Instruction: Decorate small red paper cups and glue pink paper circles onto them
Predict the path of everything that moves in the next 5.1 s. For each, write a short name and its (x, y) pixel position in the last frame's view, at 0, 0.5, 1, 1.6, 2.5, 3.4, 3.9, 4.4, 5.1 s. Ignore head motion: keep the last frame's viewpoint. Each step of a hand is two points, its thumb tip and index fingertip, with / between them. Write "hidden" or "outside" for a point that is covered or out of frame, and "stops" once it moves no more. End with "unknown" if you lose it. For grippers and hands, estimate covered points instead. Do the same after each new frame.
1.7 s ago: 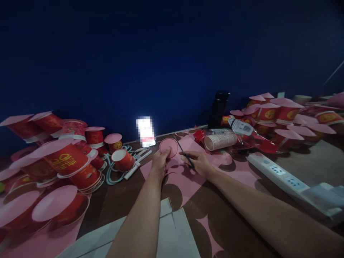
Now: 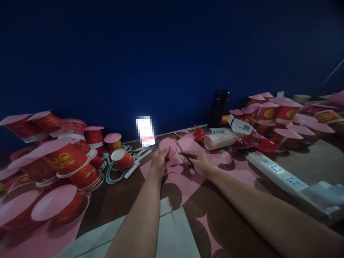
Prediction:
pink paper circle: (168, 148) (168, 147) (166, 147) (167, 147) (167, 147) (162, 142) (166, 145) stops

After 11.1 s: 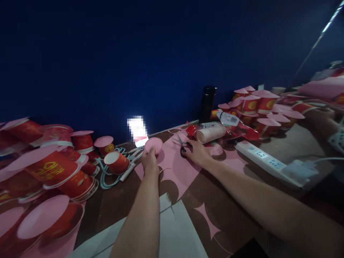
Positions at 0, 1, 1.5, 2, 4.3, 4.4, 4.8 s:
pink paper circle: (154, 145) hidden hidden hidden (158, 146) (159, 146) (162, 145)
slim white marker pen: (137, 157) (137, 157) (137, 157) (143, 154) (189, 135) (193, 149) (194, 152)
right hand: (185, 150)/(187, 142) (167, 162)/(159, 158) (138, 154)/(140, 156) (149, 145)/(146, 147) (179, 136)/(182, 139) (184, 152)/(186, 156) (189, 153)/(187, 153)

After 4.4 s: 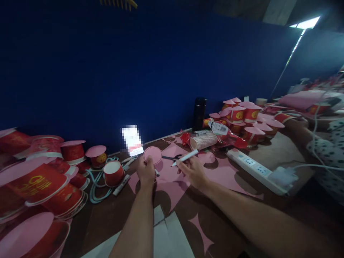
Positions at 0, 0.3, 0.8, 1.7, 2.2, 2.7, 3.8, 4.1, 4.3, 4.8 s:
pink paper circle: (152, 155) (155, 155) (155, 158) (153, 165) (148, 160) (146, 161) (154, 159) stops
black-handled scissors: (174, 158) (174, 158) (174, 158) (174, 158) (176, 158) (181, 166) (174, 183) (174, 181) stops
slim white marker pen: (185, 158) (187, 161) (186, 159) (163, 185) stops
right hand: (177, 161)/(178, 165) (181, 162)/(179, 162) (181, 163)/(181, 168) (181, 166)/(174, 158) (180, 162)/(180, 156) (180, 179)/(175, 168) (172, 190)/(169, 183) unknown

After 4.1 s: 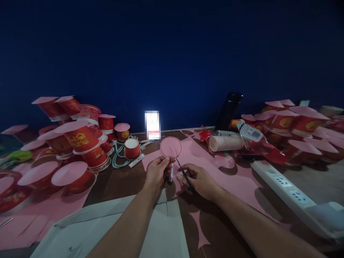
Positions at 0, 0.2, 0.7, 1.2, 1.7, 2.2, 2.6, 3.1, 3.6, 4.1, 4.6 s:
pink paper circle: (170, 147) (171, 148) (171, 148) (171, 148) (172, 150) (159, 149) (163, 150) (176, 157) (182, 167) hidden hidden
black-handled scissors: (183, 172) (183, 171) (183, 170) (183, 170) (185, 172) (203, 157) (195, 162) stops
white glue pen: (137, 161) (137, 161) (137, 161) (137, 161) (137, 161) (137, 161) (137, 161) (137, 161) (137, 161) (136, 153) (136, 139)
left hand: (172, 156)/(172, 160) (172, 156)/(172, 160) (172, 156)/(172, 161) (172, 156)/(172, 161) (166, 160)/(167, 150) (153, 153)/(154, 151) (157, 156)/(159, 153) (167, 160)/(170, 157) (176, 168)/(180, 166) unknown

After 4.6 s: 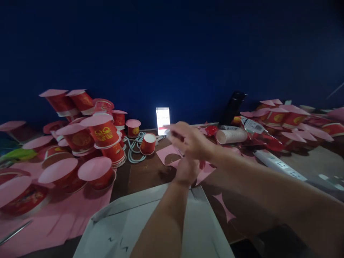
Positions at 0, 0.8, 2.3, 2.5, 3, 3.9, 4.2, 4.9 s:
white glue pen: (167, 132) (229, 155) (226, 158) (226, 157) (221, 157) (220, 156) stops
left hand: (200, 162)/(202, 161) (197, 161)/(199, 160) (202, 165)/(202, 167) (200, 164)/(201, 165) (201, 165)/(201, 168) (208, 165)/(203, 164) (204, 162)/(203, 167) (200, 159)/(201, 165)
right hand: (170, 139)/(163, 132) (225, 160)/(216, 150) (222, 161)/(212, 155) (222, 160)/(213, 154) (219, 159)/(210, 152) (217, 156)/(209, 149) (219, 154)/(211, 147) (215, 159)/(213, 153)

